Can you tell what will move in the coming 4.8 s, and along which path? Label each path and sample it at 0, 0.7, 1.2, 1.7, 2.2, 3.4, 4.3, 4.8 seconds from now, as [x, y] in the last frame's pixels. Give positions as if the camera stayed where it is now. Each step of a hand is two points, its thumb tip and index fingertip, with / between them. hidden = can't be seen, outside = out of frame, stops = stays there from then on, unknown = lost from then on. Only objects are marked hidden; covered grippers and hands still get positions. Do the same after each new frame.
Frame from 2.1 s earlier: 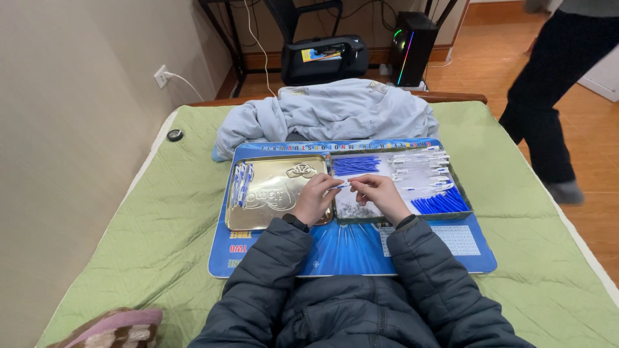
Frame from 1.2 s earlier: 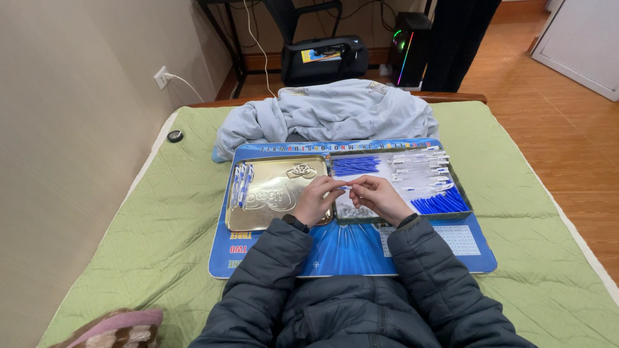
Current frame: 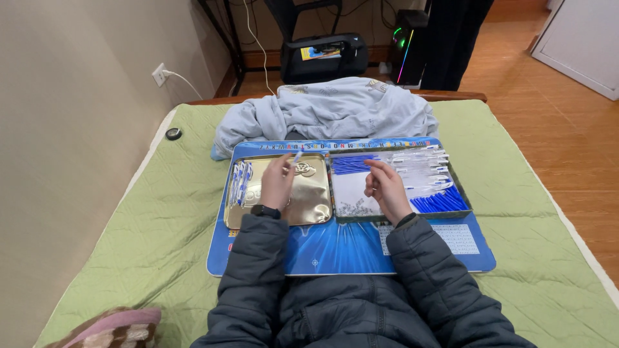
assembled blue and white pen: [294, 160] [252, 168] [271, 167] [280, 177] [289, 173] [275, 176] [248, 182] [248, 182]
left hand: [294, 169]/[292, 155] [255, 174]/[250, 163] [274, 171]/[264, 155] [279, 180]/[278, 175] [289, 179]/[288, 161] [270, 185]/[270, 182] [319, 171]/[323, 165] [346, 185]/[352, 181]
right hand: [373, 168]/[365, 161] [370, 171]/[362, 166] [370, 172]/[361, 167] [367, 173]/[360, 169] [367, 173]/[360, 170] [365, 173]/[358, 170] [365, 175]/[357, 172] [360, 180]/[350, 175]

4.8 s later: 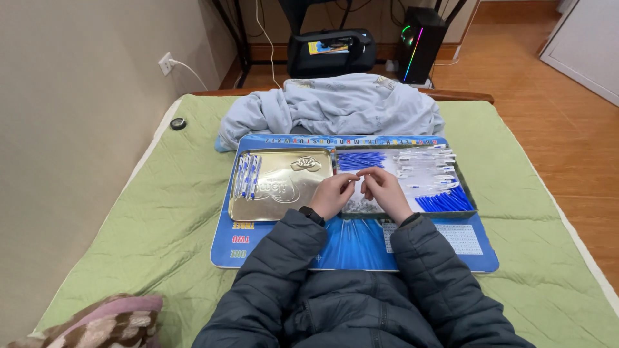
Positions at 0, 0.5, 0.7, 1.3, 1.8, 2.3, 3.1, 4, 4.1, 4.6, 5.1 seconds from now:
clear pen barrel with white clip: hidden hidden [408, 178] [404, 172] [329, 164] [334, 159] [347, 167] [353, 171] [356, 171] [360, 180] [361, 178]
left hand: [353, 183]/[358, 179] [352, 185]/[359, 183] [352, 185]/[359, 182] [353, 185]/[359, 182] [325, 157]/[338, 156] [340, 163]/[340, 167] [348, 172]/[349, 170] [353, 176]/[353, 172] [353, 178]/[355, 173] [356, 187]/[360, 179] [358, 185]/[360, 178]
right hand: [366, 178]/[357, 173] [407, 182]/[407, 174] [408, 185]/[406, 176] [403, 176]/[405, 172] [356, 179]/[355, 171] [397, 157]/[393, 157] [364, 199]/[364, 196] [375, 183]/[371, 177] [378, 178]/[373, 172] [375, 177]/[374, 173] [373, 176]/[368, 174]

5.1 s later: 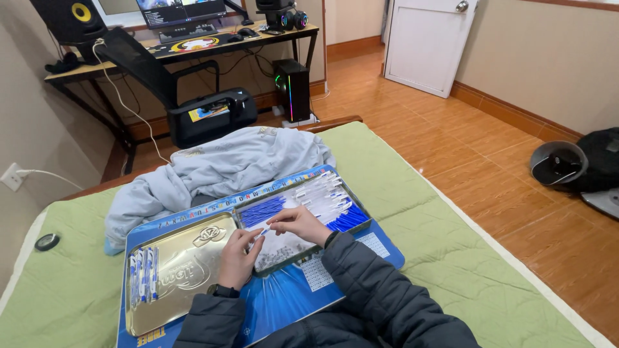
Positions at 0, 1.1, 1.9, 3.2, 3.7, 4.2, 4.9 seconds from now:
clear pen barrel with white clip: [263, 232] [256, 236] [191, 234] [225, 228] [226, 232] [233, 244] [233, 248]
left hand: [262, 239]/[263, 231] [254, 241]/[257, 237] [188, 242]/[201, 231] [228, 233]/[226, 231] [231, 238]/[222, 227] [240, 241]/[241, 229] [241, 243]/[241, 232]
right hand: [271, 226]/[267, 226] [315, 194]/[314, 194] [325, 228]/[332, 229] [274, 217]/[270, 212] [257, 227]/[250, 220] [260, 222]/[257, 217] [254, 229]/[250, 224]

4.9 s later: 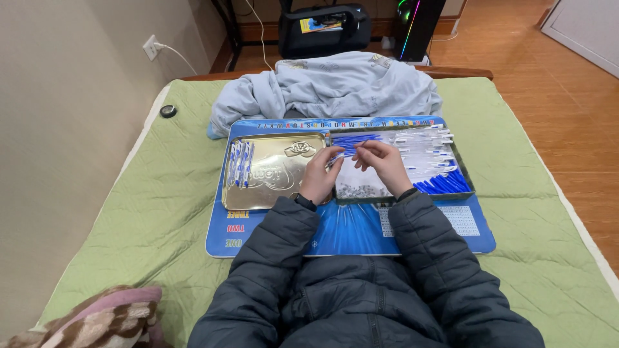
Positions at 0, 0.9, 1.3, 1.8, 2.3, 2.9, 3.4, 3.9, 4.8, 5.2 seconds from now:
clear pen barrel with white clip: [334, 160] [339, 161] [330, 161] [325, 150] [309, 149] [330, 157] [339, 160] [337, 160] [341, 156] [340, 154]
thin blue ink refill: [356, 155] [367, 145] [374, 143] [374, 145] [334, 153] [369, 137] [365, 146] [366, 144] [349, 155] [352, 154]
left hand: [342, 159]/[345, 149] [349, 163]/[348, 159] [341, 158]/[340, 155] [330, 149]/[330, 147] [315, 143]/[316, 140] [339, 155]/[339, 149] [344, 161]/[346, 153] [344, 161]/[346, 154] [343, 162]/[341, 153] [343, 158]/[335, 153]
right hand: [359, 150]/[355, 144] [367, 144]/[364, 140] [379, 135]/[373, 136] [383, 136]/[374, 134] [351, 163]/[349, 157] [364, 146]/[363, 144] [360, 147]/[359, 146] [372, 141]/[371, 137] [363, 146]/[355, 148] [371, 142]/[359, 143]

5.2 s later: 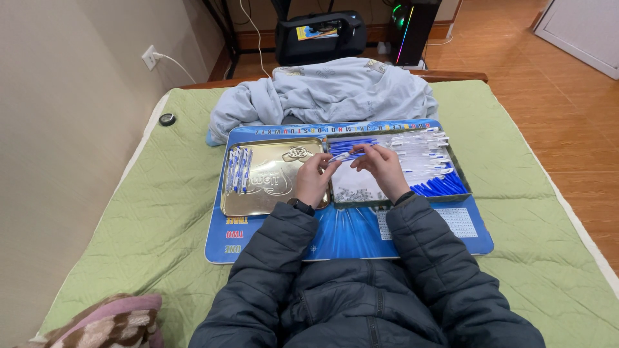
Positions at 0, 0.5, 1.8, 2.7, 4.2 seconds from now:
blue pen grip section: hidden hidden hidden [411, 188] [377, 141]
right hand: [366, 146]/[355, 147] [371, 143]/[359, 143] [420, 179]/[424, 178] [410, 191]/[413, 190] [382, 139]/[382, 133]

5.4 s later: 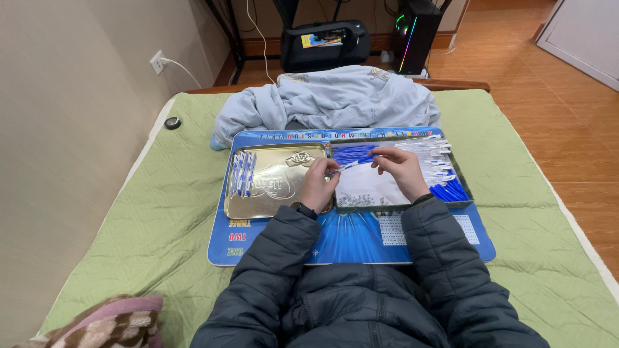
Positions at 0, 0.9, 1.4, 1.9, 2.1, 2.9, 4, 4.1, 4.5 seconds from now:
right hand: [374, 158]/[372, 149] [367, 167]/[365, 159] [363, 172]/[361, 164] [363, 173]/[361, 166] [363, 173]/[361, 165] [368, 167]/[354, 166] [366, 171]/[354, 174] [367, 166]/[354, 167] [390, 147]/[377, 147]

